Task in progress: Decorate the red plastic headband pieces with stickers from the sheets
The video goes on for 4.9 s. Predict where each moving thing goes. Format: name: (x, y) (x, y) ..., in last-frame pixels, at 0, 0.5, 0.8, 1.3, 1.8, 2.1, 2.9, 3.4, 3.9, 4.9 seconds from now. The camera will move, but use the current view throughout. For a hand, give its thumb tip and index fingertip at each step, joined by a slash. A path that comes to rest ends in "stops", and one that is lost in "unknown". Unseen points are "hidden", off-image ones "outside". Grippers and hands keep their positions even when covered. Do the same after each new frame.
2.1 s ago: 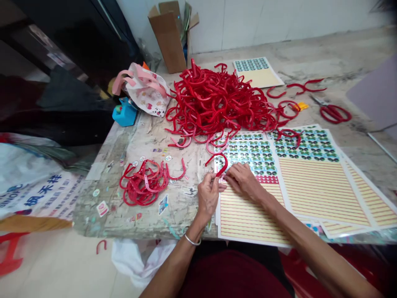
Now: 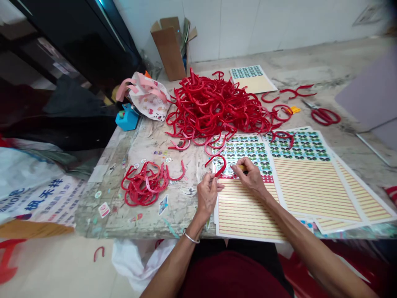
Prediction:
red plastic headband piece: (221, 159) (224, 160) (225, 159) (237, 143) (233, 140) (233, 147) (235, 164) stops
red polka-dot sticker strip: (264, 176) (286, 151) (322, 123) (237, 169) (236, 173) (236, 171) (246, 165) (245, 165) (245, 165) (249, 167)
small yellow craft knife: (241, 168) (246, 167) (249, 167) (259, 165) (245, 194) (251, 194) stops
left hand: (219, 177)/(219, 178) (220, 180)/(221, 177) (221, 178)/(222, 178) (232, 167)/(236, 168) (231, 166)/(234, 166) (231, 173)/(235, 172) (237, 181)/(239, 184) (237, 182)/(241, 185) (238, 182)/(242, 187) (237, 178)/(238, 184)
right hand: (233, 167)/(237, 169) (308, 120)/(296, 135) (352, 100)/(334, 115) (246, 167)/(252, 166) (247, 184)/(240, 180) (248, 172)/(248, 173) (244, 171)/(241, 169) (241, 175)/(237, 171) (241, 173)/(237, 167) (241, 173)/(236, 172)

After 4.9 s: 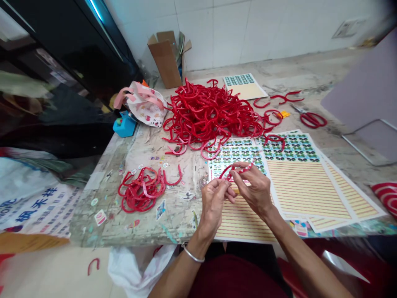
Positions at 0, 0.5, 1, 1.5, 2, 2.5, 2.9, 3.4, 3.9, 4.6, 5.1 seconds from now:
red plastic headband piece: (228, 169) (228, 169) (228, 171) (229, 174) (231, 180) (231, 182) (230, 185) (233, 192) (232, 190) (235, 201) (220, 189)
red polka-dot sticker strip: (243, 170) (247, 167) (241, 163) (247, 166) (251, 172) (245, 172) (234, 185) (238, 183) (238, 185) (242, 193) (223, 195)
left hand: (231, 180)/(232, 186) (230, 181)/(233, 186) (229, 183)/(232, 189) (230, 187)/(235, 193) (236, 191)/(240, 196) (234, 196)/(236, 204) (237, 194)/(239, 206) (238, 200)/(243, 205) (235, 202)/(241, 212) (236, 211)/(244, 216) (216, 201)/(223, 208)
right hand: (235, 175)/(230, 175) (236, 173)/(229, 169) (233, 172)/(229, 171) (237, 177)/(233, 176) (240, 182)/(235, 180) (238, 180)/(233, 180) (234, 189)/(229, 186) (236, 186)/(232, 185) (234, 196)/(233, 174) (236, 200)/(237, 189) (226, 179)/(215, 175)

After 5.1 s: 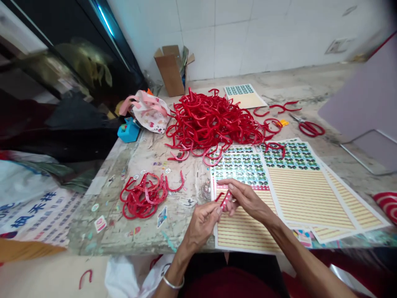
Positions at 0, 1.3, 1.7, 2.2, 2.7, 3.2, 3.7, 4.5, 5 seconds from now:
red plastic headband piece: (223, 196) (180, 191) stops
red plastic headband piece: (213, 157) (229, 175) (228, 172) (215, 168) (217, 168) (217, 167) (217, 168) (219, 167) (226, 162)
red polka-dot sticker strip: (259, 188) (259, 188) (259, 188) (259, 188) (259, 188) (259, 188) (259, 188) (255, 158) (231, 184)
small yellow craft knife: (244, 200) (244, 200) (244, 200) (237, 201) (226, 186) (222, 184) (224, 183) (272, 151) (246, 177)
left hand: (220, 208)/(226, 216) (210, 182)/(215, 188) (208, 189)/(210, 193) (215, 185)/(217, 186) (216, 183)/(217, 185) (216, 183)/(217, 183) (216, 183)/(218, 184) (218, 181)/(220, 184) (222, 179)/(226, 181)
right hand: (229, 186)/(218, 182) (240, 184)/(236, 188) (239, 177)/(232, 176) (239, 199)/(239, 200) (230, 184)/(227, 186) (224, 183)/(224, 185) (221, 186)/(223, 186) (258, 153)/(262, 151) (238, 179)/(246, 175)

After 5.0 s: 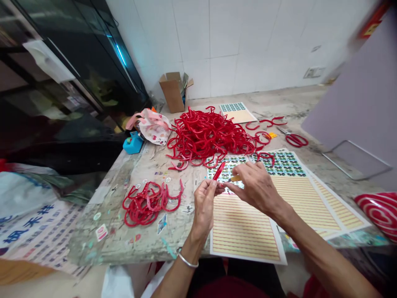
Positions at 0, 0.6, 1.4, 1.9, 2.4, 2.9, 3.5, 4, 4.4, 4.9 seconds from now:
red plastic headband piece: (220, 169) (222, 170) (225, 178) (225, 178) (226, 180) (225, 182) (224, 183) (227, 181) (226, 180) (224, 183)
red polka-dot sticker strip: (224, 186) (226, 189) (233, 177) (233, 178) (234, 178) (243, 179) (233, 179) (237, 171) (240, 174) (241, 178)
small yellow craft knife: (235, 179) (234, 201) stops
left hand: (216, 182)/(220, 185) (219, 186)/(223, 187) (226, 191)/(229, 191) (225, 191)/(230, 191) (226, 190)/(230, 194) (225, 190)/(229, 196) (224, 192)/(230, 197) (225, 194)/(229, 200) (223, 196)/(226, 202) (222, 195)/(225, 202)
right hand: (229, 182)/(236, 179) (235, 186)/(235, 189) (228, 183)/(230, 184) (228, 183)/(231, 185) (229, 184)/(231, 187) (230, 183)/(227, 181) (230, 182)/(228, 182) (233, 177)/(232, 178) (234, 181)/(233, 181) (234, 184)/(233, 184)

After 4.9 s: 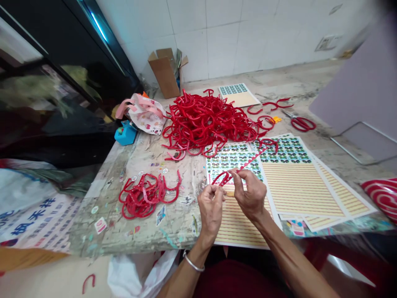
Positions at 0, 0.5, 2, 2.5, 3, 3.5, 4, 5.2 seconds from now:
red plastic headband piece: (223, 174) (226, 173) (227, 178) (229, 185) (230, 189) (234, 191) (236, 193) (193, 182)
red polka-dot sticker strip: (243, 167) (241, 163) (235, 168) (236, 177) (234, 181) (236, 185) (240, 189) (194, 180)
left hand: (222, 187)/(224, 194) (223, 187)/(228, 193) (230, 194)/(233, 195) (232, 195)/(236, 200) (233, 202)/(239, 202) (234, 201)/(241, 200) (234, 199)/(239, 206) (194, 189)/(198, 187)
right hand: (234, 175)/(234, 175) (236, 170)/(234, 170) (231, 178)/(233, 169) (230, 188)/(232, 173) (229, 198)/(230, 174) (229, 196)/(232, 182) (233, 194)/(235, 190) (218, 164)/(216, 166)

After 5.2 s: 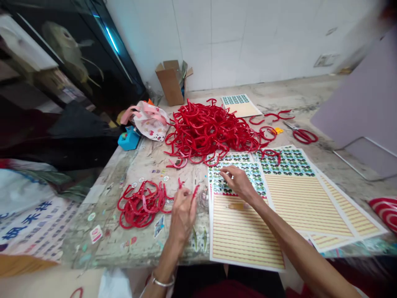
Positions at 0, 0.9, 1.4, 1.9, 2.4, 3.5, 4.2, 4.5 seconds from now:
red plastic headband piece: (195, 192) (173, 194) stops
red plastic headband piece: (215, 161) (225, 169) (231, 179) (209, 174) (215, 175) stops
small yellow craft knife: (237, 206) (237, 206) (237, 206) (234, 207) (225, 193) (221, 192) stops
left hand: (196, 200)/(199, 198) (216, 189)/(224, 192) (212, 190)/(217, 193) (209, 193)/(211, 193) (215, 192)/(216, 193) stops
right hand: (221, 175)/(219, 176) (231, 172)/(228, 175) (240, 180)/(240, 186) (236, 201)/(234, 200) (228, 192)/(225, 194) (221, 190)/(222, 192) stops

